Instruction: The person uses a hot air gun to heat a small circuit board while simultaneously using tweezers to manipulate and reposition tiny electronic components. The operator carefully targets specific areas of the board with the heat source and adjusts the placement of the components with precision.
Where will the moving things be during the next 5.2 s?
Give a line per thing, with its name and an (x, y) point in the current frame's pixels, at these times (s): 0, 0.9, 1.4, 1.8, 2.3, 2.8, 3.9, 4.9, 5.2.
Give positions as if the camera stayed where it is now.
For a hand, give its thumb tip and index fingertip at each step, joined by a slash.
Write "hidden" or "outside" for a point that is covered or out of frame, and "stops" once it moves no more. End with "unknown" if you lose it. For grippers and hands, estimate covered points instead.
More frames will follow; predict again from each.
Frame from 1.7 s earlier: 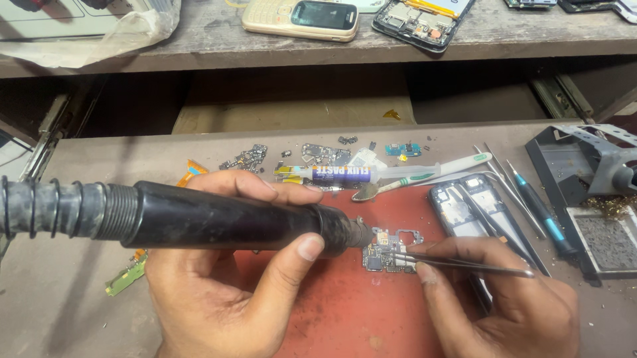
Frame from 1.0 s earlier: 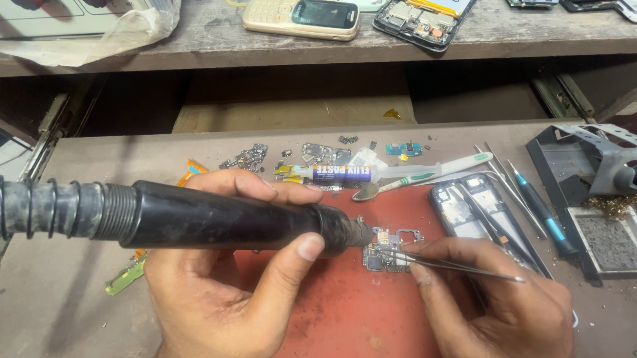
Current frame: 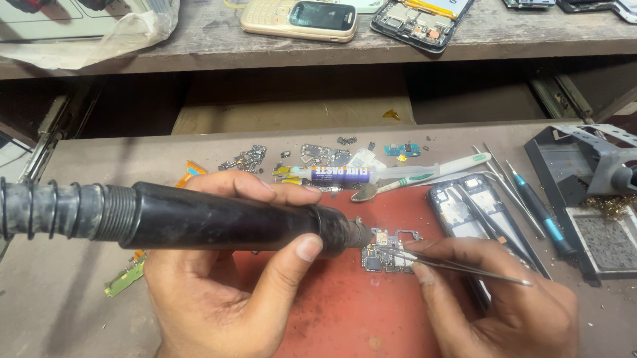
black hot air gun: (230, 223) (239, 226) (233, 224) (235, 225) (242, 227) stops
left hand: (314, 233)/(264, 187) (316, 241)/(272, 192) (311, 238)/(267, 192) (313, 240)/(269, 190) (320, 244)/(276, 192) (318, 245)/(274, 194) (318, 243)/(274, 191) stops

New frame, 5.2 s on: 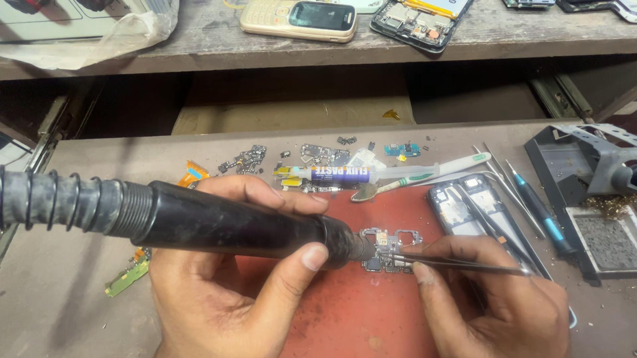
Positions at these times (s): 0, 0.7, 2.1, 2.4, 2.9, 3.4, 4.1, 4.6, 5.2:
left hand: (315, 242)/(271, 194) (318, 244)/(275, 195) (322, 246)/(277, 196) (323, 248)/(284, 198) (323, 245)/(284, 199) (320, 246)/(278, 195) (314, 243)/(276, 192) (315, 245)/(281, 195) (320, 247)/(281, 196)

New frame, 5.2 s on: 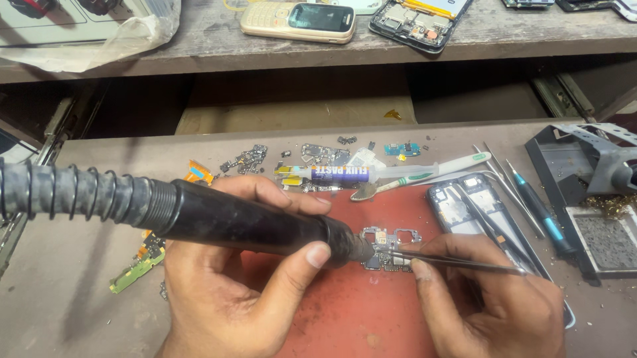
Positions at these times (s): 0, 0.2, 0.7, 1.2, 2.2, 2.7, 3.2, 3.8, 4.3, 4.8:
black hot air gun: (254, 225) (252, 224) (248, 221) (247, 220) (246, 222) (243, 221) (254, 225) (241, 219) (242, 219) (248, 220)
straight metal tweezers: (452, 263) (452, 263) (451, 263) (452, 263) (455, 258) (456, 249) stops
left hand: (320, 244)/(283, 193) (319, 240)/(281, 191) (317, 239)/(277, 189) (313, 238)/(277, 190) (310, 242)/(277, 193) (307, 242)/(272, 193) (315, 247)/(281, 195) (307, 240)/(271, 192) stops
right hand: (421, 264)/(428, 248) (421, 264)/(428, 248) (422, 266)/(426, 250) (423, 265)/(429, 250) (425, 263)/(435, 242) (429, 258)/(439, 237) (430, 259)/(437, 236) (432, 261)/(434, 240) stops

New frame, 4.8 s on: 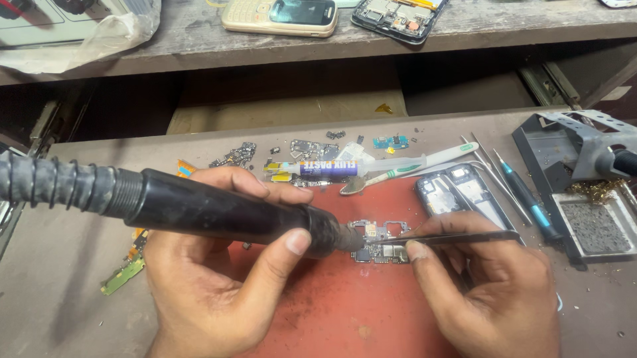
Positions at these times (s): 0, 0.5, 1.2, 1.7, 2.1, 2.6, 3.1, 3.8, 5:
black hot air gun: (231, 214) (232, 213) (226, 209) (221, 211) (218, 213) (231, 214) stops

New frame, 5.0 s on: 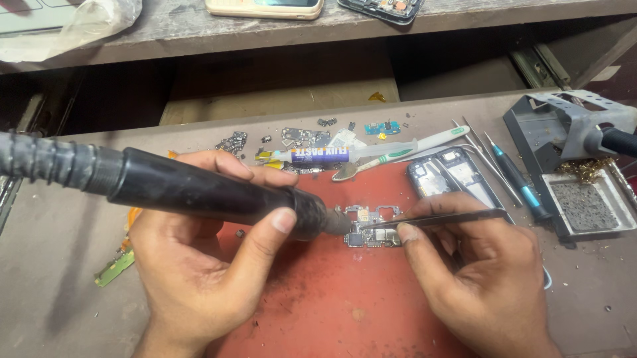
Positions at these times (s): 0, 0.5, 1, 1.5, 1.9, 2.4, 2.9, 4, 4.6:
black hot air gun: (214, 194) (215, 194) (218, 196) (213, 195) (210, 196) (252, 187) (296, 181) (297, 183) (246, 199)
straight metal tweezers: (434, 220) (434, 220) (434, 219) (433, 219) (534, 207) (551, 205) (534, 207) (518, 210) (554, 219)
left hand: (284, 211)/(246, 168) (283, 217)/(245, 173) (288, 216)/(250, 172) (284, 214)/(247, 170) (284, 212)/(246, 172) (329, 207)/(288, 154) (363, 206)/(328, 153) (364, 205)/(329, 153) (320, 218)/(279, 173)
right hand: (409, 230)/(411, 215) (409, 230)/(411, 216) (409, 230)/(413, 215) (409, 230)/(414, 215) (487, 209)/(504, 188) (512, 217)/(516, 192) (498, 220)/(503, 198) (489, 221)/(495, 202) (505, 231)/(514, 202)

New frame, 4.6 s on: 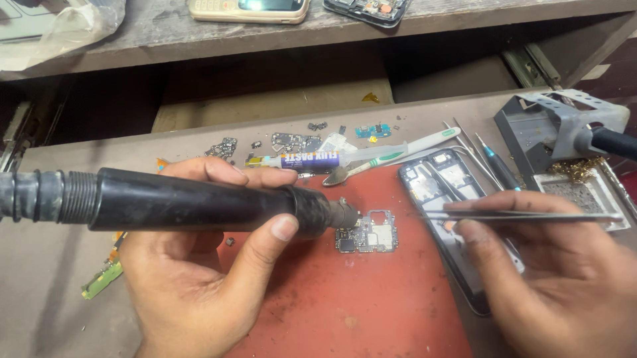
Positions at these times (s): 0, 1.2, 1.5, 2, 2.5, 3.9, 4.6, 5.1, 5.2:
black hot air gun: (205, 206) (192, 213) stops
straight metal tweezers: (520, 216) (469, 286) (479, 276) (442, 234) (442, 233) (522, 191) (516, 196) (505, 197) (504, 197)
left hand: (283, 222)/(238, 178) (275, 221)/(228, 179) stops
right hand: (473, 229)/(482, 200) (435, 279)/(442, 260) (444, 271)/(450, 250) (435, 254)/(429, 223) (433, 253)/(429, 225) (548, 195)/(531, 180) (541, 199)/(521, 185) (531, 199)/(507, 192) (529, 199)/(505, 191)

